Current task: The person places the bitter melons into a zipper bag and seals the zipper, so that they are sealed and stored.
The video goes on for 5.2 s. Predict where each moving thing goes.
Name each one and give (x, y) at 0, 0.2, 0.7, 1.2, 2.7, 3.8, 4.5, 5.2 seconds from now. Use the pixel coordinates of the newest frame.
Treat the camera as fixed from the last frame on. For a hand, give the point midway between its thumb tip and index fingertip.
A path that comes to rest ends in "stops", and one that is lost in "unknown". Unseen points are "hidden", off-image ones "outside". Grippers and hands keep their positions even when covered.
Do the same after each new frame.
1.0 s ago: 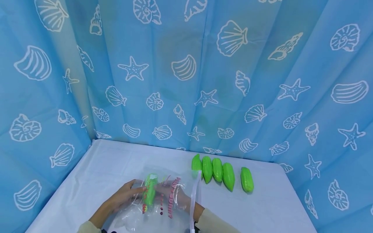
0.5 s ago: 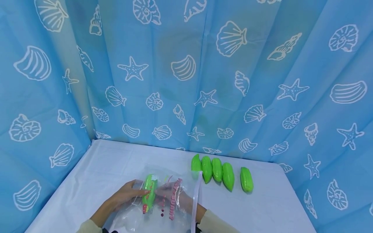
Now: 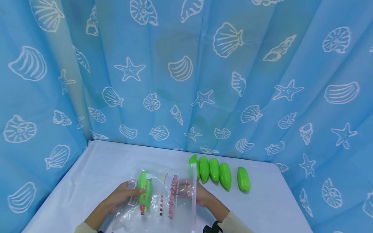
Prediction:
green bitter melon: (144, 190) (143, 189) (144, 189) (143, 189) (156, 191) stops
green bitter melon: (244, 179) (244, 179) (244, 179) (243, 180) (242, 179) (232, 180) (214, 191) (204, 195)
left hand: (145, 184) (145, 183) (145, 182) (148, 183) (140, 176) (136, 175) (138, 177) (139, 179)
right hand: (182, 182) (193, 178) (230, 162) (246, 167) (245, 172) (235, 172) (216, 181) (207, 184)

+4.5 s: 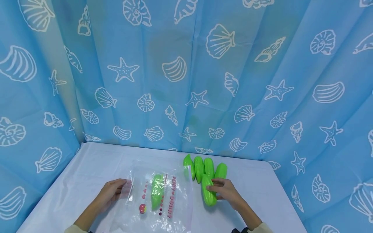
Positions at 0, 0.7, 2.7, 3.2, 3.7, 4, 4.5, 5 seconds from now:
green bitter melon: (209, 190) (199, 194) hidden hidden (155, 191) stops
right hand: (211, 180) (202, 184) unknown

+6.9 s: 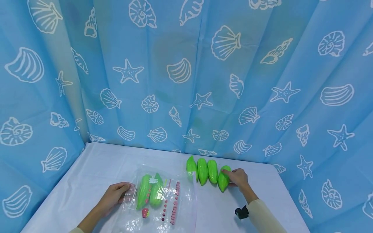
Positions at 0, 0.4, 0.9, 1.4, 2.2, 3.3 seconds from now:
green bitter melon: (224, 178) (224, 178) (224, 178) (223, 180) (212, 195) (196, 200)
right hand: (229, 170) (229, 171) (229, 170) (228, 170) (216, 182) (199, 188)

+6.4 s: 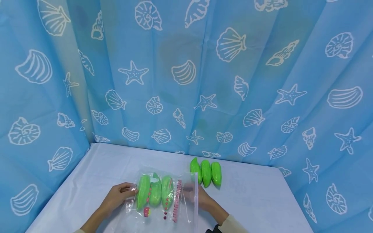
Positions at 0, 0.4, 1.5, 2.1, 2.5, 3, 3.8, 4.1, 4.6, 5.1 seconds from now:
green bitter melon: (216, 173) (216, 173) (216, 173) (216, 174) (217, 174) (218, 175) (217, 185) (213, 190) (206, 196) (203, 198)
right hand: (184, 186) (200, 187) (224, 165) (222, 167) (221, 167) (222, 167) (220, 175) (217, 179) (210, 184) (206, 188)

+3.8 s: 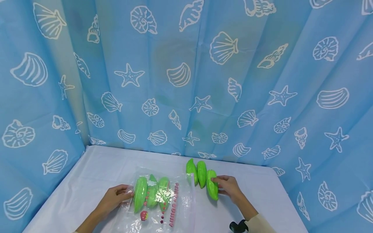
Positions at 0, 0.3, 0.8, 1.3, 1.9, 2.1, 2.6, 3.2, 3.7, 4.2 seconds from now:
green bitter melon: (212, 185) (208, 190) (202, 195) (198, 198) (186, 201) (184, 199) (179, 195) (175, 193) (172, 193) (170, 194)
right hand: (216, 176) (213, 180) (206, 185) (201, 188) (192, 189) (189, 186) (185, 183) (182, 182) stops

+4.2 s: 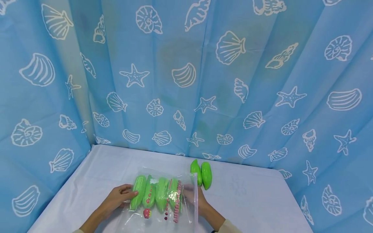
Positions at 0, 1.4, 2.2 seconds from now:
right hand: (184, 184) (198, 189) (215, 170)

